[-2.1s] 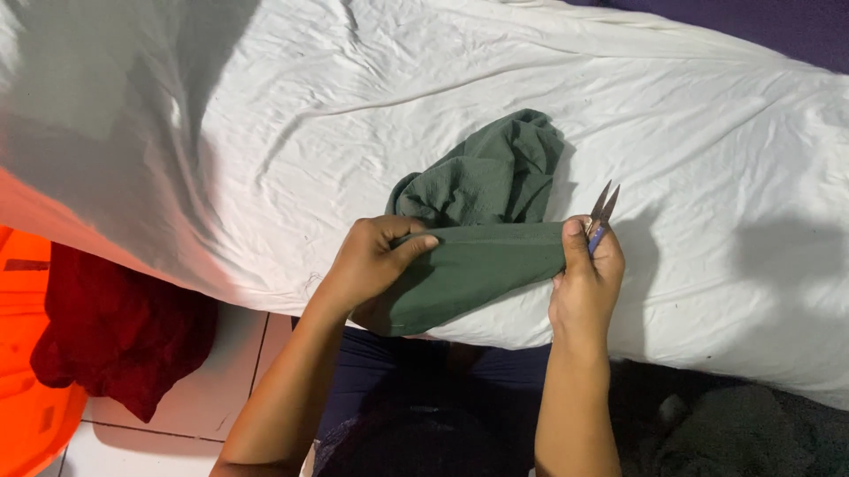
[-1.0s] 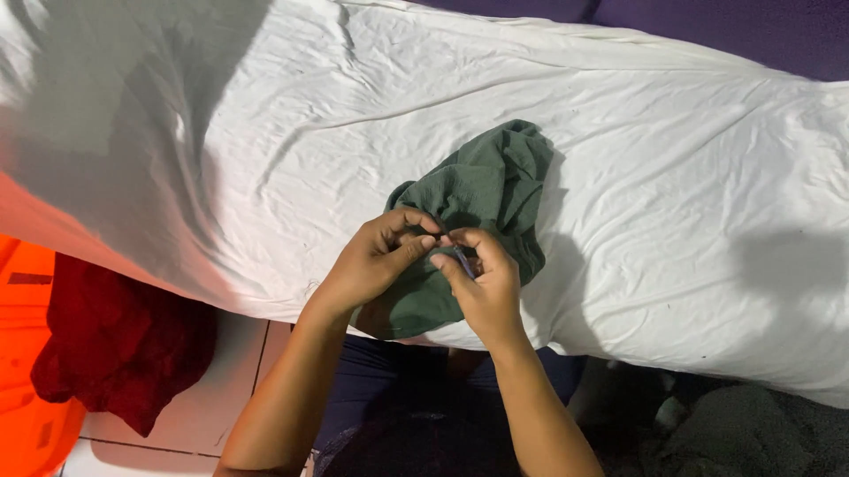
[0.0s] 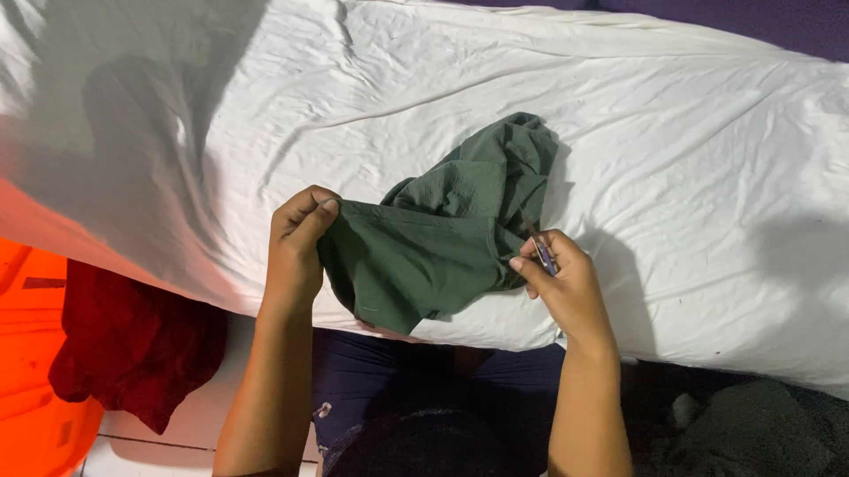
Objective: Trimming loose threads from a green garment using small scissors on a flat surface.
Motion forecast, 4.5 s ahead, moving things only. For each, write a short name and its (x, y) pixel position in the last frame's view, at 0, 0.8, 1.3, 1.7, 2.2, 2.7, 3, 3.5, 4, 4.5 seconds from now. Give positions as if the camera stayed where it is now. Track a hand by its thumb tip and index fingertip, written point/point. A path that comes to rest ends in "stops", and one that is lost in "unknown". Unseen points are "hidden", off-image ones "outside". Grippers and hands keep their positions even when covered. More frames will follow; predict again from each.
green garment: (451, 225) (457, 224) (460, 209) (462, 218) (459, 222) (462, 224) (463, 220) (457, 224) (456, 225) (461, 217)
small thread snips with blue handle: (540, 245) (536, 230) (525, 251) (515, 254) (554, 245) (586, 234) (528, 271) (520, 242) (534, 238) (491, 259)
left hand: (332, 204)/(342, 215) (370, 237)/(380, 224) (480, 279)/(480, 233) (465, 266)/(473, 270) (437, 257)/(441, 259) (408, 244)/(414, 250) (425, 250)/(436, 257) (416, 260)/(418, 265) (404, 248)/(412, 260) (438, 258)/(443, 263)
right hand: (514, 261)/(524, 255) (507, 244)/(517, 242) (498, 262)/(498, 254) (484, 268)/(491, 256) (534, 250)/(528, 254) (571, 237)/(551, 242) (494, 257)/(493, 246) (494, 250)/(490, 247) (503, 244)/(500, 241) (456, 263)/(463, 256)

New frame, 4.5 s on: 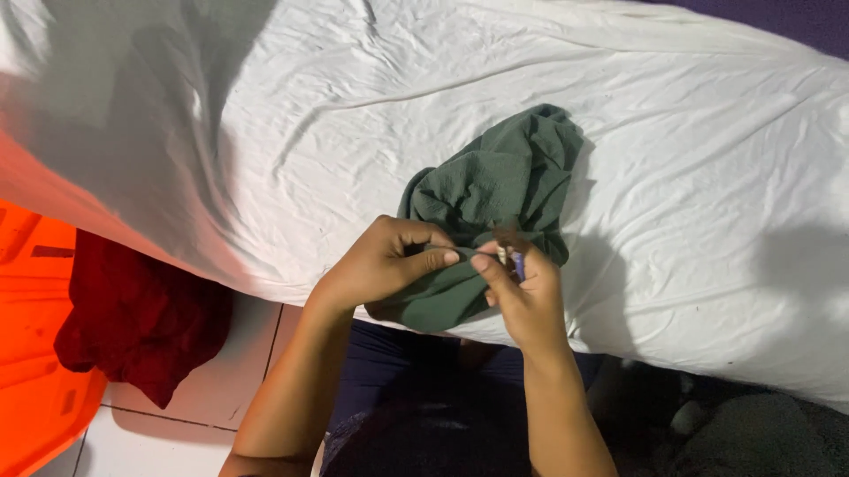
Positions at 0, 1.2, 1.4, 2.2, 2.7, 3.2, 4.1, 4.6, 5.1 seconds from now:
small thread snips with blue handle: (511, 254) (575, 236) (589, 258) (702, 259) (530, 230) (485, 263) (632, 240) (542, 240) (561, 250)
left hand: (458, 251)/(463, 256) (428, 225)/(431, 232) (427, 219)/(440, 224) (438, 223)/(454, 230) (448, 238)/(469, 228) (432, 254)/(461, 220) (440, 250)/(456, 192) (447, 240)/(465, 241) (442, 240)/(447, 256)
right hand: (475, 257)/(482, 250) (544, 232)/(548, 234) (564, 226)/(573, 221) (661, 239)/(674, 247) (489, 230)/(491, 224) (451, 245)/(467, 241) (594, 222)/(592, 231) (507, 237)/(509, 238) (527, 232)/(535, 232)

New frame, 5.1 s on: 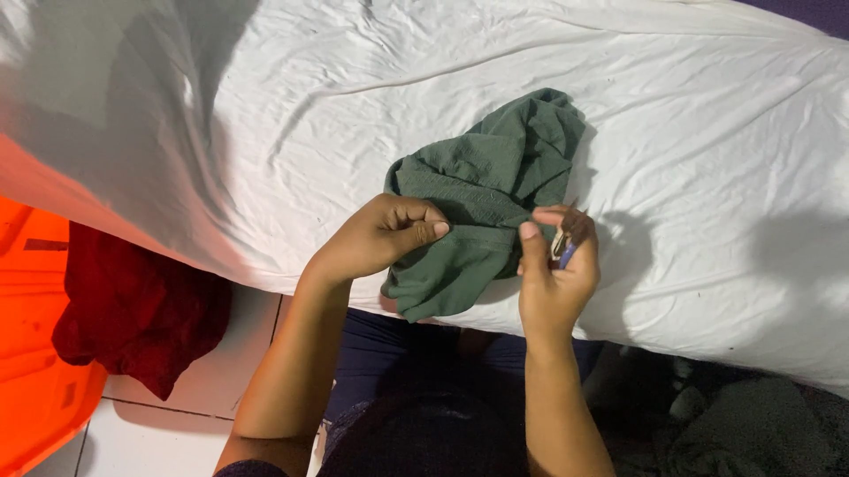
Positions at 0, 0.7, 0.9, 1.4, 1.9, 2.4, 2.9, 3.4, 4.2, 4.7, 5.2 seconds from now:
green garment: (482, 201) (485, 204) (484, 205) (491, 188) (488, 194) (488, 186) (484, 187) (489, 187) (490, 184) stops
small thread snips with blue handle: (565, 238) (571, 228) (574, 225) (594, 217) (599, 227) (522, 247) (545, 251) (516, 249) (522, 273) (524, 255) (509, 251)
left hand: (443, 229)/(448, 245) (445, 232)/(441, 239) (438, 220)/(434, 231) (425, 134)/(421, 121) (434, 211)/(453, 201) (457, 225)/(466, 203) (444, 219)/(453, 214) (459, 244)/(452, 229) (467, 236)/(472, 239) (481, 251)/(485, 251) (479, 239)/(491, 223)
right hand: (530, 220)/(538, 220) (529, 228)/(525, 226) (532, 223)/(527, 224) (551, 211)/(550, 211) (568, 221)/(563, 218) (484, 238)/(501, 231) (512, 237)/(513, 237) (478, 238)/(493, 228) (492, 242)/(497, 242) (511, 240)/(502, 253) (499, 237)/(496, 242)

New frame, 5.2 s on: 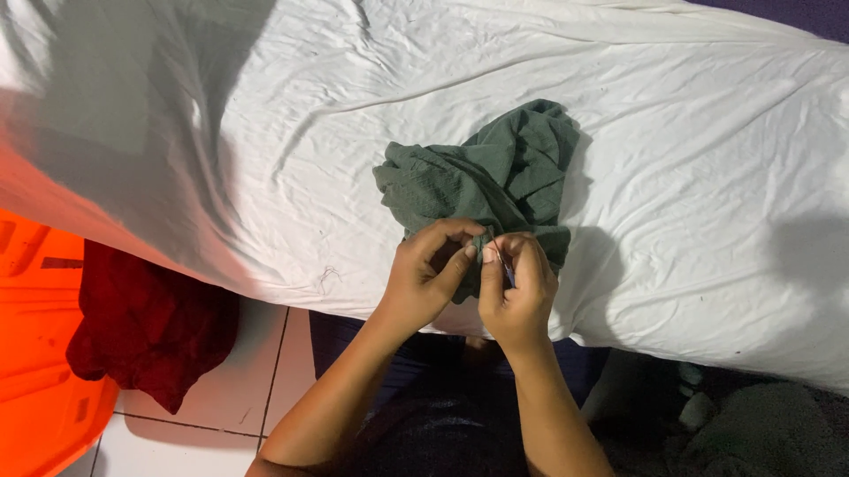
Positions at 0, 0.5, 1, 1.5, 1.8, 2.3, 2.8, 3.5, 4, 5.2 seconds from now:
small thread snips with blue handle: (501, 258) (515, 254) (513, 267) (494, 265) (482, 268) (467, 290) (462, 297) (461, 287) (462, 281) (475, 284)
left hand: (472, 248)/(483, 231) (468, 246)/(466, 240) (461, 244)/(459, 241) (459, 243)/(465, 236) (473, 250)/(470, 242) (449, 239)/(452, 244) (446, 236)/(443, 245) (443, 245)/(441, 256) (446, 250)/(447, 265) (438, 239)/(438, 252)
right hand: (492, 244)/(489, 249) (495, 260)/(487, 255) (498, 280)/(484, 271) (481, 244)/(478, 251) (465, 249)/(466, 253) (479, 285)/(446, 292) (477, 290)/(441, 304) (472, 277)/(444, 298) (472, 271)/(449, 291) (489, 278)/(453, 291)

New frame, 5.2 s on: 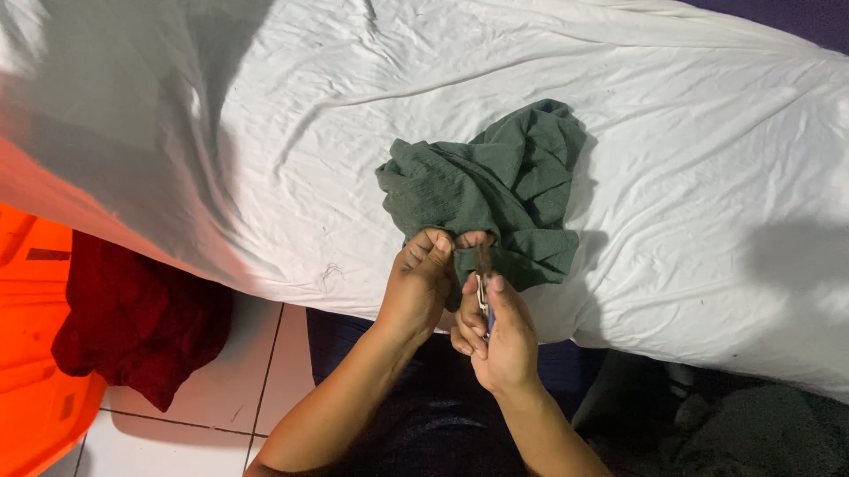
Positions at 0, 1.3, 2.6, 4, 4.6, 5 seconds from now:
green garment: (488, 192) (491, 195) (481, 215) (506, 216) (506, 212) (499, 201)
small thread snips with blue handle: (484, 285) (578, 261) (472, 337) (584, 237) (516, 227) (520, 226)
left hand: (448, 238)/(447, 251) (445, 239)/(452, 257) (401, 281)/(415, 267) (467, 145)/(458, 178) (449, 199)/(474, 192) (449, 242)/(474, 212)
right hand: (499, 279)/(462, 291) (549, 257)/(545, 257) (457, 326)/(475, 327) (542, 229)/(551, 237) (477, 227)/(504, 203) (490, 225)/(494, 222)

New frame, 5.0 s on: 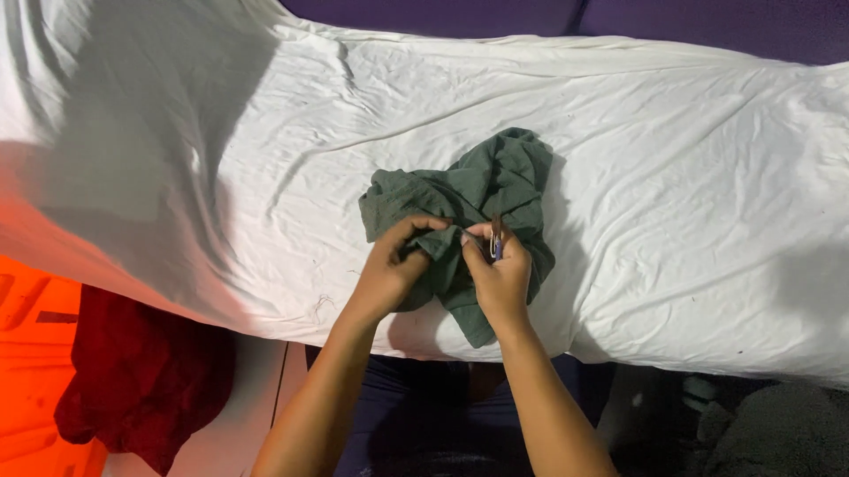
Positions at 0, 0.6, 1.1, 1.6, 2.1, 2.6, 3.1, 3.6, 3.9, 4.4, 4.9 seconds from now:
small thread snips with blue handle: (496, 238) (501, 231) (490, 219) (503, 222) (484, 238) (488, 242) (472, 240) (492, 232) (495, 235) (482, 254) (460, 246)
left hand: (426, 255)/(447, 225) (445, 225)/(459, 224) (447, 233)/(458, 225) (440, 234)/(446, 232) (447, 240)/(445, 237) (449, 248)/(431, 234) (454, 253)/(435, 252) (467, 257)/(451, 236) (459, 244)/(453, 225) (448, 244)/(445, 232) (451, 248)/(445, 236)
right hand: (469, 241)/(471, 237) (473, 230)/(472, 227) (464, 234)/(464, 229) (478, 232)/(481, 231) (450, 246)/(464, 241) (464, 249)/(466, 247) (468, 247)/(462, 252) (480, 240)/(475, 247) (480, 242)/(474, 245) (492, 260)/(484, 256) (455, 264)/(467, 249)

